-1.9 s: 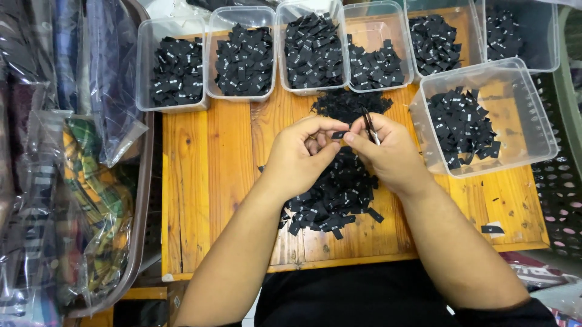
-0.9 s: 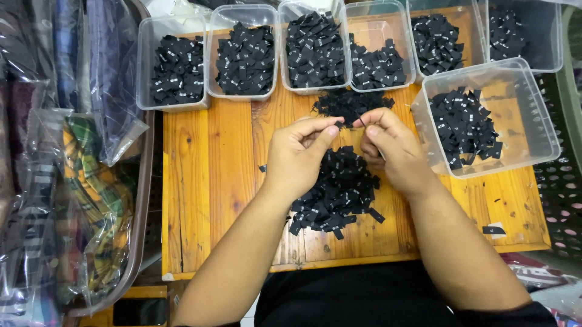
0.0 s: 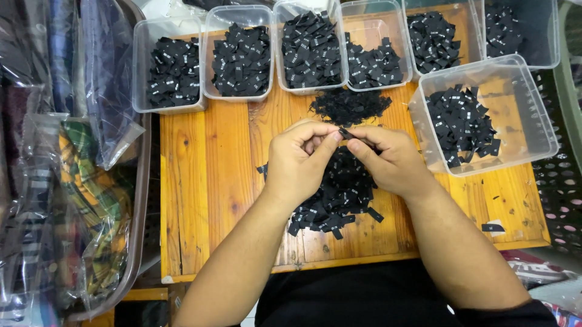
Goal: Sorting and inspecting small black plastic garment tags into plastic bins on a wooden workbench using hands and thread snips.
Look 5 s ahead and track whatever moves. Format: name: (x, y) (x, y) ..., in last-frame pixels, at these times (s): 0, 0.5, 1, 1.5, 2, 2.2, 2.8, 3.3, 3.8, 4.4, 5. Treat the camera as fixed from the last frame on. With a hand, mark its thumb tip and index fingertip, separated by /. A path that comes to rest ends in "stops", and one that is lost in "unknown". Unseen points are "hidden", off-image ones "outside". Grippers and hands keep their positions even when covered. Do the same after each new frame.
metal thread snips: (362, 141) (362, 141) (360, 138) (360, 124) (368, 129) (371, 128) (373, 130) (348, 133) (347, 135) (346, 133) (342, 130)
small black garment tag: (343, 133) (343, 133) (340, 130) (333, 122) (343, 131) (342, 130) (343, 132) (336, 127) (341, 130) (340, 130) (336, 127)
left hand: (338, 134)/(341, 129) (338, 134)/(342, 132) (336, 132)/(339, 131) (330, 129)/(331, 117) (340, 132)/(336, 126) (340, 132)/(337, 124) (344, 136)/(344, 128) (329, 125)/(330, 118) (338, 130)/(338, 121) (335, 129)/(336, 124) (331, 127)/(332, 123)
right hand: (350, 137)/(338, 133) (350, 137)/(339, 132) (346, 132)/(335, 131) (363, 122)/(346, 121) (354, 138)/(345, 129) (352, 137)/(346, 130) (349, 133)/(349, 128) (350, 135)/(339, 149) (350, 136)/(342, 152) (348, 134)/(343, 155) (345, 130)/(345, 153)

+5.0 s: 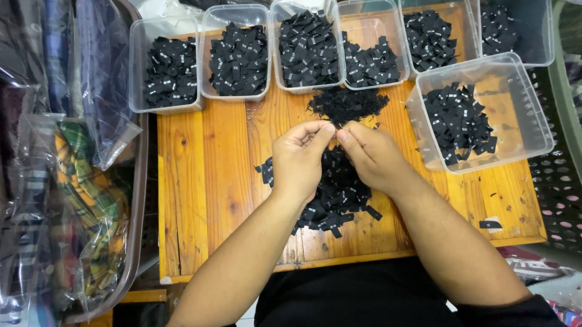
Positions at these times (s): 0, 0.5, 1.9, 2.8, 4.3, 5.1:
metal thread snips: (341, 129) (359, 118) (417, 136) (357, 131) (346, 143) (348, 128)
small black garment tag: (335, 125) (330, 120) hidden (324, 138) (334, 136) (329, 129)
right hand: (343, 129)/(343, 152) (358, 120)/(348, 127) (397, 129)/(408, 125) (364, 134)/(347, 137) (348, 143)/(339, 152) (353, 129)/(341, 139)

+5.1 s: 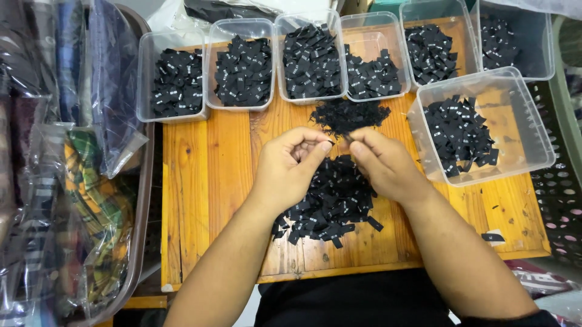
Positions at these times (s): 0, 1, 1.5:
metal thread snips: (350, 141) (367, 147) (361, 150)
small black garment tag: (332, 142) (340, 145) (339, 155)
left hand: (326, 144)/(329, 138) (338, 144)/(336, 138) (336, 157)/(343, 152)
right hand: (356, 142)/(344, 151) (345, 151)/(345, 142) (342, 157)/(343, 156)

